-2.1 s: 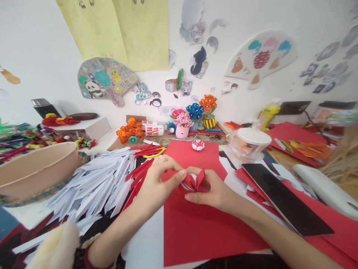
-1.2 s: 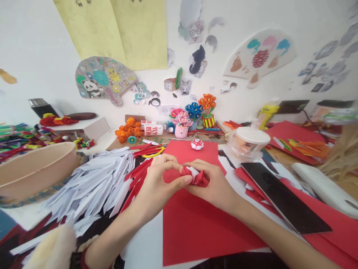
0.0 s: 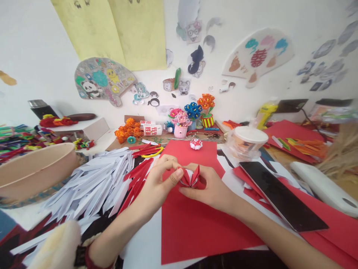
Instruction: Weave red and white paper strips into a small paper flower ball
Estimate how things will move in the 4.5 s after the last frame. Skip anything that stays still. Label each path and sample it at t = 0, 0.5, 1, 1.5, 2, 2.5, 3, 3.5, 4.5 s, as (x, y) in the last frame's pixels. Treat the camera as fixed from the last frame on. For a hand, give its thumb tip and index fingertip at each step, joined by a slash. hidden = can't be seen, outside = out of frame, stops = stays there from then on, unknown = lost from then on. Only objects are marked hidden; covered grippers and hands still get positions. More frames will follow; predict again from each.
red and white paper flower ball: (191, 179) (193, 182) (193, 186) (197, 195) (192, 179) (193, 178) (187, 182) (189, 185) (201, 187)
left hand: (186, 168)/(182, 182) (184, 170)/(184, 184) (180, 173)/(191, 171) (183, 177)/(194, 175) (179, 197)/(186, 189) (187, 200)/(181, 194) (169, 177)/(178, 172) (174, 180)/(181, 175) (183, 196)/(190, 184)
right hand: (178, 189)/(184, 187) (178, 194)/(186, 188) (189, 197)/(182, 189) (200, 208)/(178, 190) (184, 189)/(189, 188) (190, 190)/(189, 188) (185, 206)/(177, 178) (187, 211)/(183, 189) (183, 202)/(198, 197)

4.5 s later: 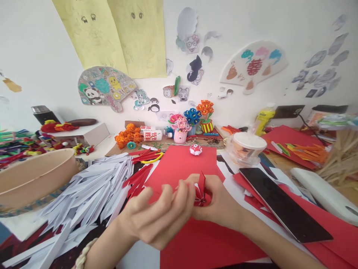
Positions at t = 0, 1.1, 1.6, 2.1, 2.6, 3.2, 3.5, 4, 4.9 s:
red and white paper flower ball: (200, 195) (200, 199) (199, 195) (200, 193) (198, 192) (182, 179) (187, 179) (189, 180) (186, 176)
left hand: (182, 205)/(190, 192) (185, 218)/(186, 204) (185, 221)/(186, 212) (186, 200)/(190, 195) (191, 186)/(185, 196) (182, 180)/(182, 178) (189, 193)/(185, 168) (195, 192)/(185, 181) (188, 180)/(186, 178)
right hand: (182, 210)/(198, 205) (184, 228)/(204, 216) (187, 220)/(202, 208) (185, 209)/(189, 203) (184, 205)/(180, 196) (184, 191)/(181, 171) (192, 198)/(189, 169) (189, 188)/(191, 180) (190, 183)/(189, 182)

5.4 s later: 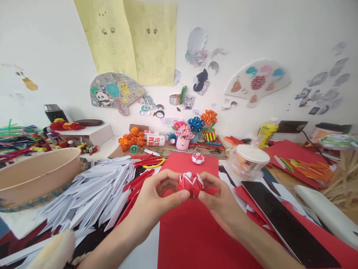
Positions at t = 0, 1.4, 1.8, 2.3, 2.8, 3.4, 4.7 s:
red and white paper flower ball: (190, 185) (192, 189) (192, 190) (189, 185) (181, 188) (187, 193) (189, 204)
left hand: (195, 191)/(188, 184) (196, 200)/(189, 182) (194, 207)/(189, 184) (190, 198)/(184, 171) (181, 195)/(182, 176) (176, 199)/(191, 178) (183, 206)/(191, 197)
right hand: (196, 195)/(193, 187) (199, 201)/(194, 181) (200, 205)/(192, 172) (197, 197)/(195, 161) (190, 191)/(192, 189) (200, 189)/(194, 186) (200, 199)/(208, 217)

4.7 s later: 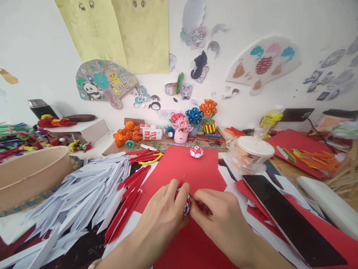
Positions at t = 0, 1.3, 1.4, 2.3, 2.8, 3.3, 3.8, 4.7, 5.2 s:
red and white paper flower ball: (186, 204) (178, 199) (180, 205) (184, 188) (185, 189) (183, 187) (183, 190) stops
left hand: (180, 205)/(188, 195) (189, 213)/(182, 167) (193, 222)/(186, 167) (175, 176)/(184, 174) (179, 180)/(182, 173) (185, 191)/(182, 172) (185, 191)/(186, 173) (186, 185)/(192, 184) (188, 185)/(189, 193)
right hand: (197, 199)/(206, 219) (189, 191)/(182, 184) (189, 202)/(175, 189) (189, 189)/(182, 177) (187, 192)/(186, 178) (189, 197)/(185, 170) (193, 192)/(187, 171) (189, 196)/(187, 183) (189, 196)/(193, 188)

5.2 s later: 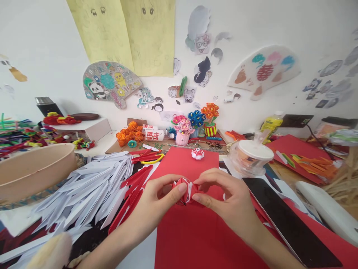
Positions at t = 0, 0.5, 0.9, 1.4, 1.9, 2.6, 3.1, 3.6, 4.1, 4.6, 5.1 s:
red and white paper flower ball: (185, 190) (184, 192) (184, 194) (181, 193) (185, 184) (185, 191) (187, 196) (185, 188) (182, 185) (182, 181) (182, 181)
left hand: (190, 184)/(192, 191) (198, 201)/(198, 187) (193, 202)/(194, 202) (196, 202)/(195, 205) (190, 186)/(189, 182) (192, 186)/(189, 206) (200, 194)/(194, 210) (198, 196)/(195, 197) (192, 190)/(189, 179) (188, 196)/(185, 167) (192, 202)/(183, 170)
right hand: (192, 194)/(195, 186) (193, 193)/(199, 192) (194, 192)/(201, 194) (193, 196)/(200, 194) (193, 194)/(202, 193) (193, 193)/(200, 200) (191, 194)/(202, 202) (195, 197)/(191, 184) (190, 191)/(191, 180) (187, 184)/(190, 178) (189, 188)/(187, 174)

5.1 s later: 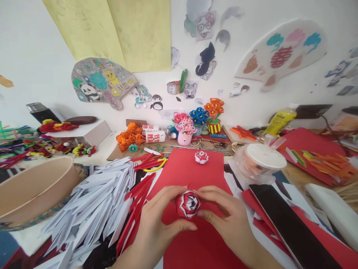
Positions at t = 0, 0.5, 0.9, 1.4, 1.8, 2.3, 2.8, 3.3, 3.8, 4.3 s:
red and white paper flower ball: (188, 204) (192, 203) (191, 202) (194, 199) (199, 197) (195, 198) (193, 200) stops
left hand: (199, 229)/(188, 191) (199, 230)/(189, 194) (195, 221)/(185, 194) (181, 203)/(182, 206) (187, 204)/(188, 195) (187, 203)/(185, 194) (192, 213)/(189, 193) (188, 209)/(189, 194) (189, 211)/(191, 196) (190, 209)/(190, 196)
right hand: (195, 211)/(193, 195) (194, 211)/(191, 188) (192, 224)/(188, 186) (204, 218)/(195, 178) (195, 214)/(197, 185) (198, 206)/(194, 187) (202, 211)/(198, 189) (200, 211)/(200, 188) (198, 211)/(203, 205) (198, 208)/(203, 205)

